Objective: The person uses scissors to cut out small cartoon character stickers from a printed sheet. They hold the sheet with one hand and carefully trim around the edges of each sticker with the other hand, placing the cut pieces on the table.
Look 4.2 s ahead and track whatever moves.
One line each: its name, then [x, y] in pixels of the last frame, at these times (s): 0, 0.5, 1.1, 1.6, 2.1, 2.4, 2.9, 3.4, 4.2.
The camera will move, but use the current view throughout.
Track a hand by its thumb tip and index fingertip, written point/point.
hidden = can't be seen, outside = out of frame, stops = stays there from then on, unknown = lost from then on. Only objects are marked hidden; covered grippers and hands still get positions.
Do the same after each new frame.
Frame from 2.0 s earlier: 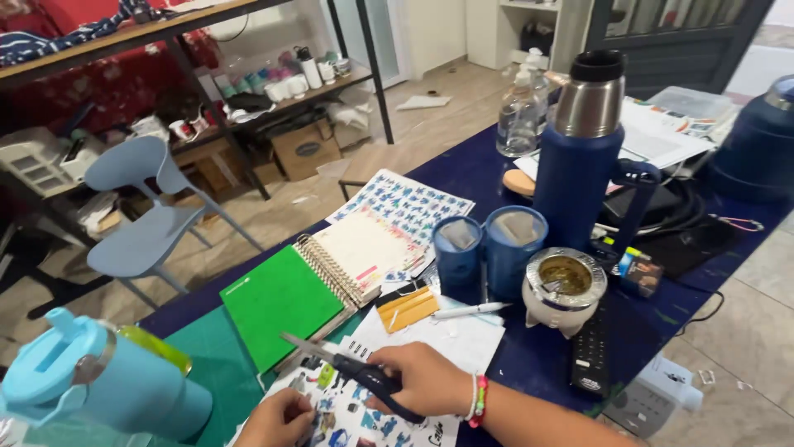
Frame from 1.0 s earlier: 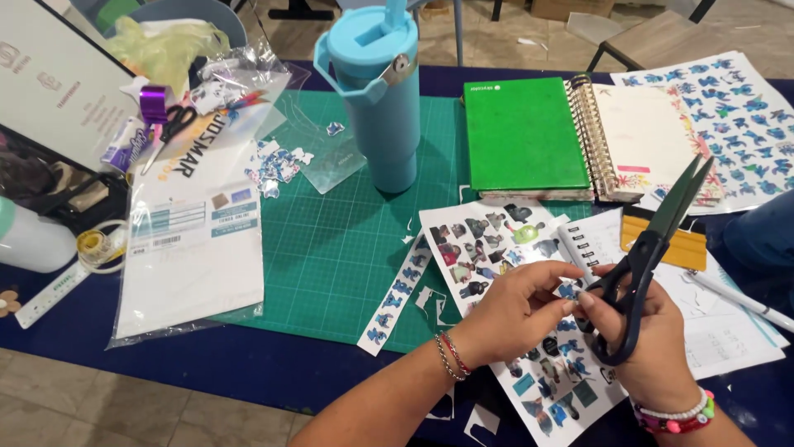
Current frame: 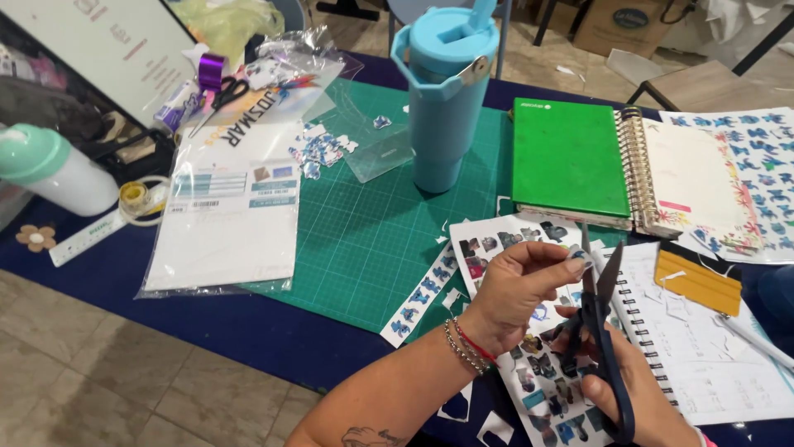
large navy-handled scissors: [593, 318] [598, 308] [596, 307] [595, 304] [594, 303] [595, 301] [593, 303] [586, 305] [592, 304]
left hand: [578, 266]/[567, 257] [587, 277]/[569, 270] [586, 274]/[566, 271] [582, 272]/[566, 267] [573, 263]/[567, 257] [578, 270]/[569, 266] [572, 263]/[567, 257] [564, 257]/[558, 246] [571, 262]/[565, 255]
right hand: [586, 374]/[564, 321] [582, 364]/[572, 337] [579, 360]/[572, 335] [585, 361]/[568, 319] [584, 363]/[569, 327] [583, 362]/[573, 334] [584, 363]/[577, 341] [580, 364]/[568, 338] [583, 369]/[572, 334]

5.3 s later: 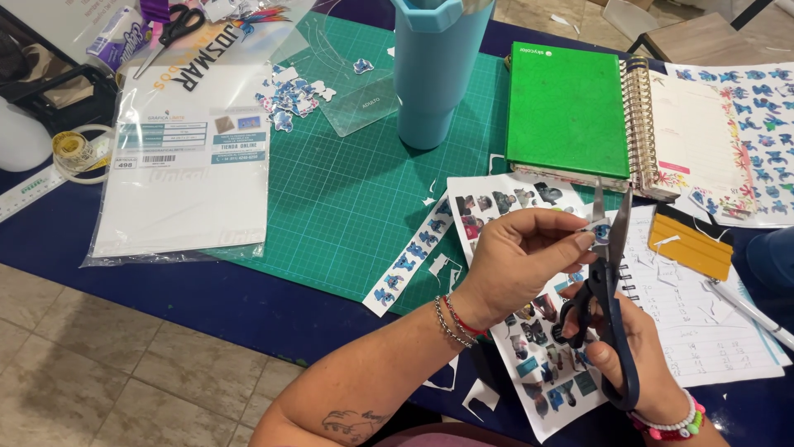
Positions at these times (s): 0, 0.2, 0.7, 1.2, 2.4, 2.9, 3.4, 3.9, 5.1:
small blue cartoon sticker: [599, 232] [598, 233] [598, 237] [599, 241] [591, 233] [589, 235] [587, 235] [583, 230] [583, 227]
left hand: [588, 242]/[584, 229] [587, 241]/[583, 229] [585, 241]/[582, 233] [592, 245]/[587, 243] [573, 232]/[583, 218] [568, 233]/[583, 218] [569, 232]/[582, 219] [579, 240]/[586, 210] [574, 235]/[581, 213]
right hand: [592, 343]/[570, 298] [590, 342]/[569, 296] [590, 343]/[581, 311] [589, 345]/[571, 298] [593, 345]/[559, 288] [595, 346]/[563, 293] [591, 346]/[562, 290] [588, 343]/[563, 294] [588, 349]/[563, 301]

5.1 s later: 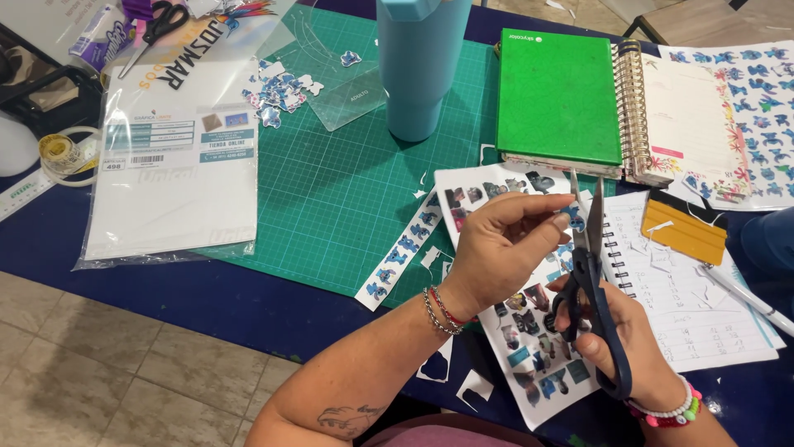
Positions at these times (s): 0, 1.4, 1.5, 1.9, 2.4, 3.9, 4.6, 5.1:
left hand: [564, 223]/[570, 200] [569, 228]/[571, 213] [570, 229]/[571, 214] [571, 230]/[568, 216] [562, 221]/[563, 205] [568, 227]/[564, 218] [557, 217]/[554, 206] [554, 215]/[547, 198]
right hand: [580, 337]/[556, 289] [582, 334]/[556, 288] [581, 334]/[558, 288] [578, 332]/[569, 304] [577, 333]/[568, 306] [580, 336]/[563, 298] [571, 333]/[553, 298] [567, 331]/[553, 303]

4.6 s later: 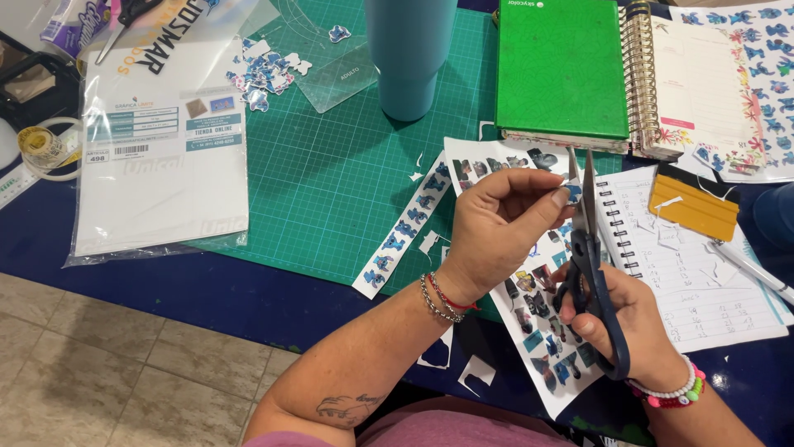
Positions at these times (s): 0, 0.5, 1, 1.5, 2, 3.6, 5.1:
large navy-handled scissors: [584, 248] [582, 249] [589, 251] [582, 253] [584, 252] [539, 255] [609, 253]
left hand: [563, 199]/[560, 186] [559, 197]/[551, 178] [570, 205]/[564, 191] [559, 192]/[558, 179] [564, 200]/[563, 185] [250, 62]/[244, 53] [601, 189]/[598, 183]
right hand: [578, 320]/[558, 282] [574, 317]/[559, 287] [586, 322]/[564, 282] [582, 323]/[557, 282] [581, 322]/[555, 275] [541, 272]/[523, 266] [584, 316]/[571, 276]

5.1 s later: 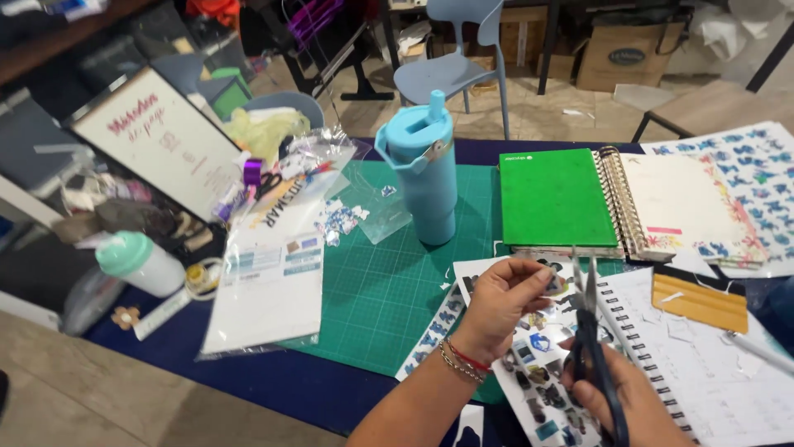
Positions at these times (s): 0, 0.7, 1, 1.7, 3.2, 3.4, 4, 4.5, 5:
large navy-handled scissors: [587, 330] [570, 339] [567, 337] [567, 335] [570, 337] [567, 337] [559, 342] [558, 340] [564, 336]
small blue cartoon sticker: [553, 274] [536, 292] [536, 294] [531, 290] [532, 290] [528, 288] [521, 287] [528, 293] [534, 292]
left hand: [549, 276]/[547, 271] [538, 294]/[533, 292] [536, 296]/[532, 293] [530, 293]/[526, 290] [530, 297]/[524, 287] [524, 292]/[519, 284] [515, 286]/[508, 276] [524, 293]/[517, 282] [528, 297]/[526, 289]
right hand: [572, 385]/[564, 353] [561, 389]/[550, 350] [561, 392]/[549, 357] [561, 387]/[551, 361] [565, 391]/[556, 361] [563, 393]/[553, 363] [557, 399]/[549, 374] [557, 395]/[547, 364] [560, 391]/[550, 363]

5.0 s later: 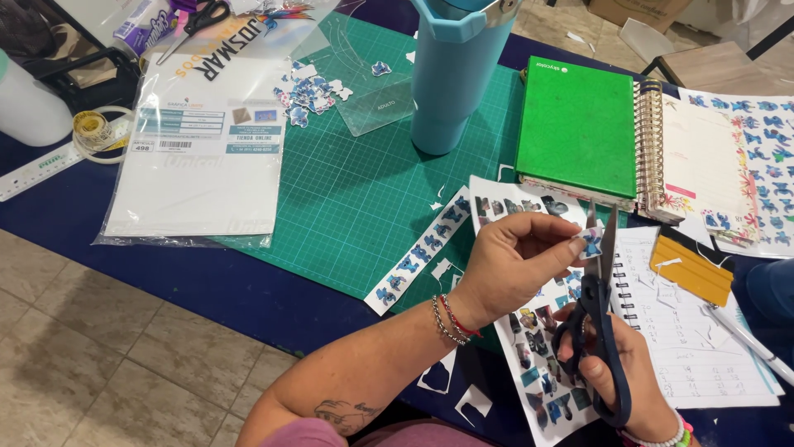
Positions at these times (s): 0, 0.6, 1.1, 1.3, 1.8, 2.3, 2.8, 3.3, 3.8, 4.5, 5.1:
small blue cartoon sticker: [589, 242] [596, 253] [591, 248] [584, 246] [572, 239] [582, 249] [584, 249] [583, 243] [578, 236] [577, 244] [576, 246]
left hand: [580, 247]/[578, 236] [586, 257]/[582, 249] [578, 250]/[577, 239] [574, 244]/[574, 232] [565, 233]/[561, 223] [576, 244]/[570, 231] [576, 245]/[572, 233] [578, 242]/[571, 223] [573, 242]/[573, 224] [573, 241]/[576, 224] [574, 244]/[565, 233]
right hand: [584, 358]/[560, 317] [589, 357]/[559, 310] [584, 356]/[562, 311] [581, 356]/[560, 314] [575, 360]/[557, 323] [581, 356]/[557, 311] [584, 355]/[561, 313] [580, 355]/[566, 319] [576, 352]/[564, 319] [584, 361]/[551, 315] [575, 363]/[544, 309]

